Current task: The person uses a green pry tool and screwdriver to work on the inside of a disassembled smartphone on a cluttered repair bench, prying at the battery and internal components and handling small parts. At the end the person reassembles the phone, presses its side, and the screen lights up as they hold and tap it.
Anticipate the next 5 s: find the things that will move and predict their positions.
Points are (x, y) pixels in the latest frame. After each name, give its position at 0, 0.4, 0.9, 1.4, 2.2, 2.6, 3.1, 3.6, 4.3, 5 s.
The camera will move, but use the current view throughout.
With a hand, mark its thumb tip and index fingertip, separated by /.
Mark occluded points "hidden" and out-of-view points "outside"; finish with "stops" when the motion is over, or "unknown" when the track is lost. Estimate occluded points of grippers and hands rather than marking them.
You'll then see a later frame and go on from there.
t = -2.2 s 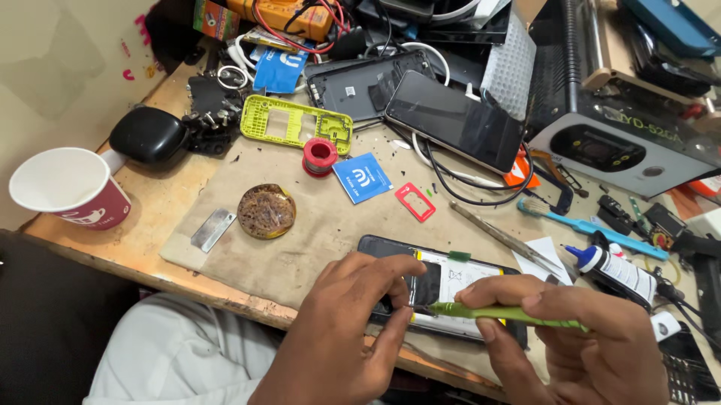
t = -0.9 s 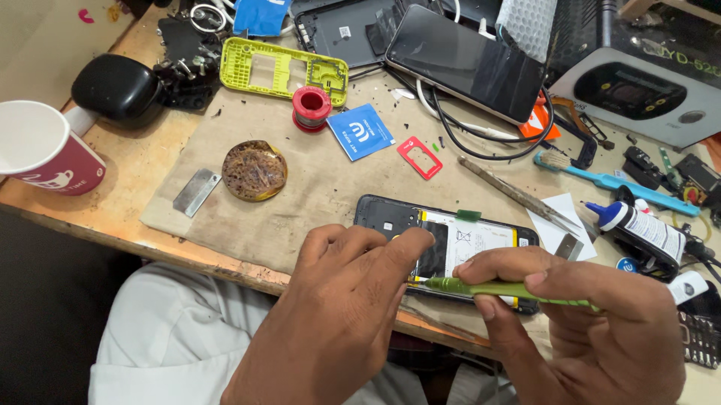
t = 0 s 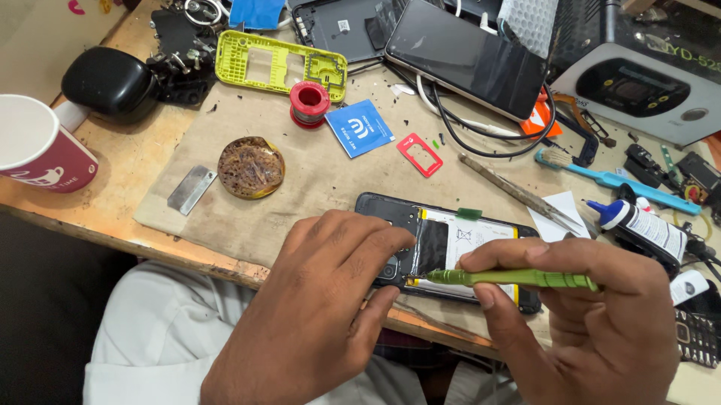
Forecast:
green precision screwdriver: (507, 277) (537, 286) (534, 280) (482, 264) (496, 249) (483, 241) (498, 255) (497, 258) (486, 254) (463, 284)
opened black smartphone with exposed battery: (447, 252) (478, 259) (488, 248) (487, 239) (471, 249) (464, 252) (468, 257) (471, 260) (471, 264) (472, 273)
left hand: (394, 298)/(407, 240) (420, 305)/(431, 253) (429, 295)/(440, 260) (428, 286)/(433, 262) (430, 286)/(438, 239) (429, 282)/(439, 212) (429, 292)/(439, 225) (431, 290)/(438, 231) (429, 292)/(438, 235) (426, 304)/(436, 246)
right hand: (492, 291)/(548, 245) (518, 300)/(585, 257) (510, 291)/(546, 248) (462, 286)/(500, 248) (460, 257)/(501, 218) (445, 253)/(487, 220) (465, 265)/(496, 243) (468, 268)/(493, 244) (463, 266)/(488, 235) (485, 298)/(463, 281)

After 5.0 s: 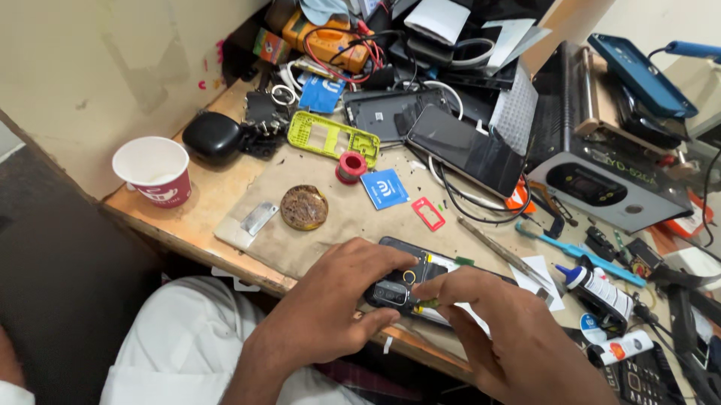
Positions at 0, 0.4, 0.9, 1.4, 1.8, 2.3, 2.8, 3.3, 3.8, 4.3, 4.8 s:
green precision screwdriver: (433, 301) (442, 304) (481, 196) (452, 189) hidden hidden hidden (432, 157) (483, 282) (482, 276) (492, 242)
opened black smartphone with exposed battery: (442, 288) (444, 291) (448, 296) (455, 304) (454, 305) (455, 308) (459, 301) stops
lime-green phone housing frame: (333, 139) (333, 139) (333, 139) (333, 139) (333, 139) (322, 151) (320, 158) stops
left hand: (395, 323)/(409, 262) (398, 324)/(410, 266) (396, 330)/(412, 270) (414, 341)/(421, 288) (411, 342)/(419, 291) (409, 342)/(420, 287) (355, 284)/(356, 225) (419, 362)/(423, 334) (419, 271)/(410, 255) (415, 276)/(410, 261) (400, 286)/(389, 275)
right hand: (454, 322)/(432, 295) (449, 321)/(445, 296) (478, 212)/(462, 197) (451, 203)/(436, 181) (412, 200)/(405, 183) (400, 181)/(389, 167) (393, 172)/(395, 170) (396, 155)/(400, 162) (438, 255)/(430, 266) (426, 269)/(432, 258) (491, 250)/(486, 207)

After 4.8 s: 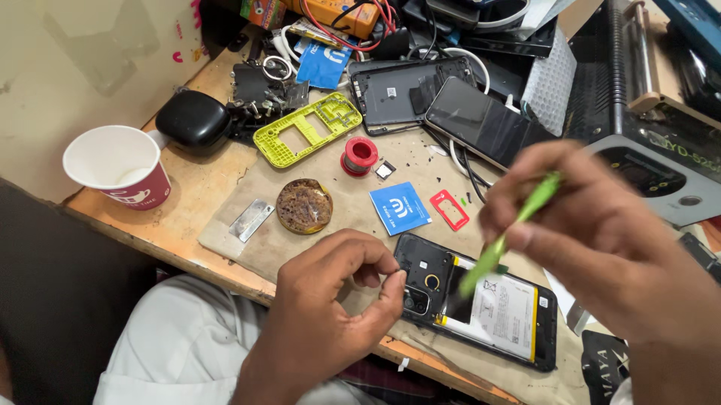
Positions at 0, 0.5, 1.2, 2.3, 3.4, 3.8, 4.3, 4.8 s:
green precision screwdriver: (510, 231) (502, 237) (486, 263) (447, 285) (445, 282) (425, 287) (437, 258) (449, 231)
opened black smartphone with exposed battery: (474, 301) (474, 301) (474, 301) (457, 294) (454, 292) (460, 297) (437, 276) (467, 296)
left hand: (400, 280)/(387, 268) (398, 281)/(388, 266) (399, 288)/(389, 274) (383, 316)/(387, 297) (387, 318)/(400, 226) (386, 318)/(395, 226) (384, 317)/(394, 233) (383, 307)/(393, 228)
right hand: (509, 241)/(505, 189) (509, 258)/(541, 220) (488, 288)/(506, 262) (457, 317)/(460, 294) (426, 311)/(446, 281) (428, 311)/(442, 283) (439, 324)/(410, 294) (429, 247)/(449, 210)

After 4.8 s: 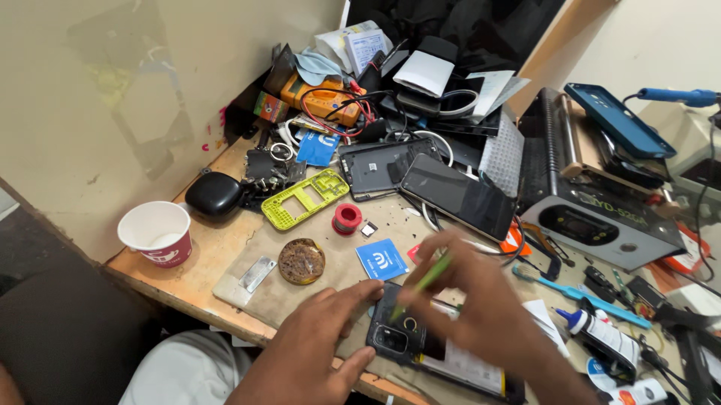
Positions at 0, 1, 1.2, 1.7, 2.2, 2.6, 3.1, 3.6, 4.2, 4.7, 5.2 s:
green precision screwdriver: (425, 282) (395, 220) (394, 219) (499, 334) (483, 344) (476, 343) (556, 335) (546, 358) (555, 374) (499, 351) (464, 330)
left hand: (372, 357)/(378, 281) (373, 359)/(379, 291) (369, 359)/(377, 294) (452, 392)/(432, 371) (457, 384)/(442, 375) (411, 364)/(407, 360) (382, 340)/(390, 337) (398, 359)/(406, 357) (399, 360)/(406, 360) (404, 361)/(400, 340) (415, 370)/(400, 326)
right hand: (409, 297)/(423, 263) (390, 228)/(390, 219) (397, 228)/(399, 217) (481, 370)/(468, 364) (474, 379)/(459, 379) (460, 370)/(447, 359) (582, 340)/(617, 273) (556, 362)/(573, 309) (553, 368)/(576, 328) (501, 352)/(510, 323) (471, 349)/(466, 311)

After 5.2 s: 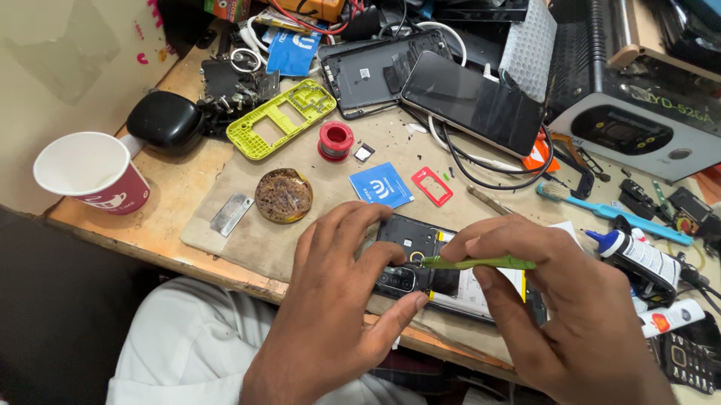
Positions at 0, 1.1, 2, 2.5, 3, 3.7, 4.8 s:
green precision screwdriver: (475, 262) (470, 258) (453, 209) (442, 233) (444, 236) (445, 232) (588, 332)
opened black smartphone with exposed battery: (460, 271) (455, 268) (453, 272) (453, 271) (451, 270) (446, 264) (456, 266)
left hand: (418, 305)/(400, 260) (411, 307)/(392, 239) (410, 303)/(391, 221) (410, 301)/(382, 200) (411, 303)/(380, 190) (406, 299)/(384, 201) (449, 362)/(460, 288)
right hand: (483, 282)/(478, 241) (474, 276)/(475, 236) (416, 233)/(443, 190) (441, 255)/(458, 233) (443, 261)/(441, 223) (415, 251)/(445, 225) (538, 312)/(528, 295)

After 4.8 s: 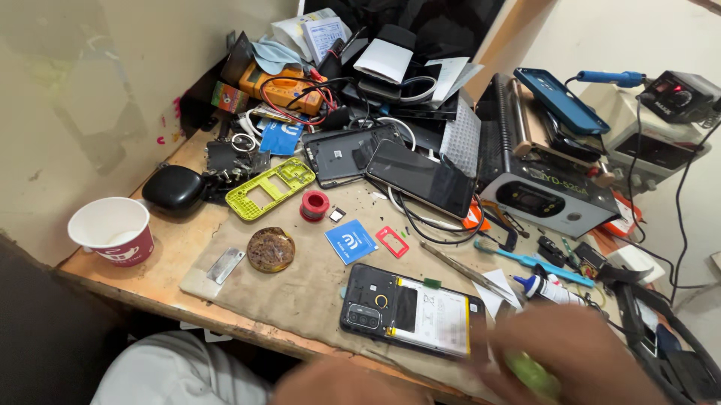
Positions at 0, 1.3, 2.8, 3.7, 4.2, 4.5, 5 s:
green precision screwdriver: (530, 373) (473, 228) (441, 324) (444, 318) (491, 266) (481, 276) (471, 279)
opened black smartphone with exposed battery: (412, 312) (408, 336) (396, 308) (403, 309) stops
left hand: (411, 397)/(416, 330) (333, 339)/(318, 290) (346, 312)/(341, 282) (375, 338)/(366, 323) (364, 323)/(357, 309) (366, 327)/(361, 314) (368, 330)/(362, 316)
right hand: (488, 358)/(480, 343) (452, 241)/(454, 231) (410, 338)/(405, 322) (404, 349)/(406, 341) (514, 250)/(500, 240) (485, 280)/(496, 234) (471, 278)/(491, 244)

